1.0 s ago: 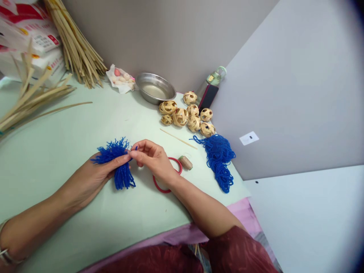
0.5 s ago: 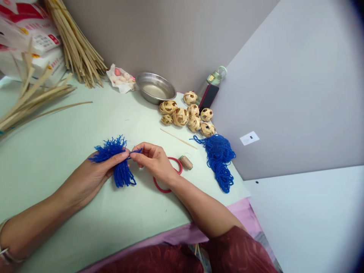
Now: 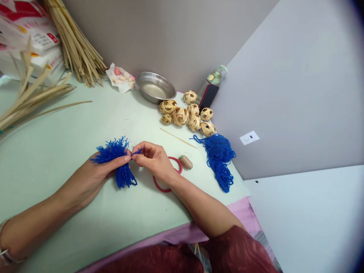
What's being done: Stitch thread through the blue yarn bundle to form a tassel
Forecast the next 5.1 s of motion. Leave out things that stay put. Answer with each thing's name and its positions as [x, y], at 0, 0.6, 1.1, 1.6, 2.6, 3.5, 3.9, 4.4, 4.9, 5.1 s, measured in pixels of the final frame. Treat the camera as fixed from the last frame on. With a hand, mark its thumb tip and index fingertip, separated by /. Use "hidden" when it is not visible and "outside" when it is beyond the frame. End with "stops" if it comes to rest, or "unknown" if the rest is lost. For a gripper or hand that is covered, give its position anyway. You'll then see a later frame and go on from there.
blue yarn tassel: [118, 160] [117, 161] [115, 160] [116, 161] [113, 157] [118, 158] [113, 153] [115, 156] [118, 159] [117, 161]
left hand: [134, 156]/[130, 151] [133, 155]/[129, 153] [131, 152]/[127, 152] [134, 156]/[127, 155] [130, 147]/[127, 146] [137, 155]/[131, 150] [129, 147]/[126, 150] [135, 154]/[128, 156] [136, 157]/[129, 160] [136, 160]/[129, 158]
right hand: [123, 158]/[132, 154] [126, 160]/[132, 157] [129, 161]/[132, 157] [128, 162]/[132, 157] [125, 164]/[132, 159] [129, 150]/[136, 149] [132, 149]/[136, 152] [129, 149]/[135, 159] [124, 158]/[133, 157] [124, 163]/[132, 158]

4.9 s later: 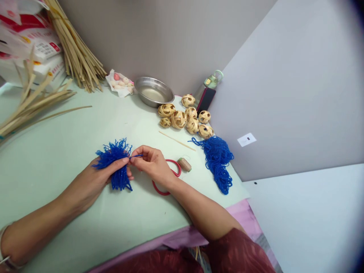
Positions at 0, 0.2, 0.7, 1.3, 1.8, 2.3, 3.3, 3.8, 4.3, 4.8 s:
blue yarn tassel: [117, 162] [116, 164] [116, 165] [114, 163] [109, 160] [110, 160] [111, 162] [113, 164] [112, 164] [110, 162]
left hand: [134, 160]/[127, 164] [134, 163]/[128, 162] [133, 165]/[128, 160] [131, 161]/[125, 159] [129, 152]/[126, 152] [129, 152]/[127, 152] [132, 155]/[125, 162] [133, 158]/[125, 165] [133, 155]/[127, 163] [133, 155]/[125, 160]
right hand: [123, 161]/[132, 160] [122, 167]/[131, 161] [123, 169]/[130, 162] [122, 170]/[130, 163] [127, 166]/[134, 164] [125, 159]/[133, 158] [136, 145]/[140, 150] [121, 157]/[130, 160] [128, 158]/[133, 160] [127, 161]/[132, 160]

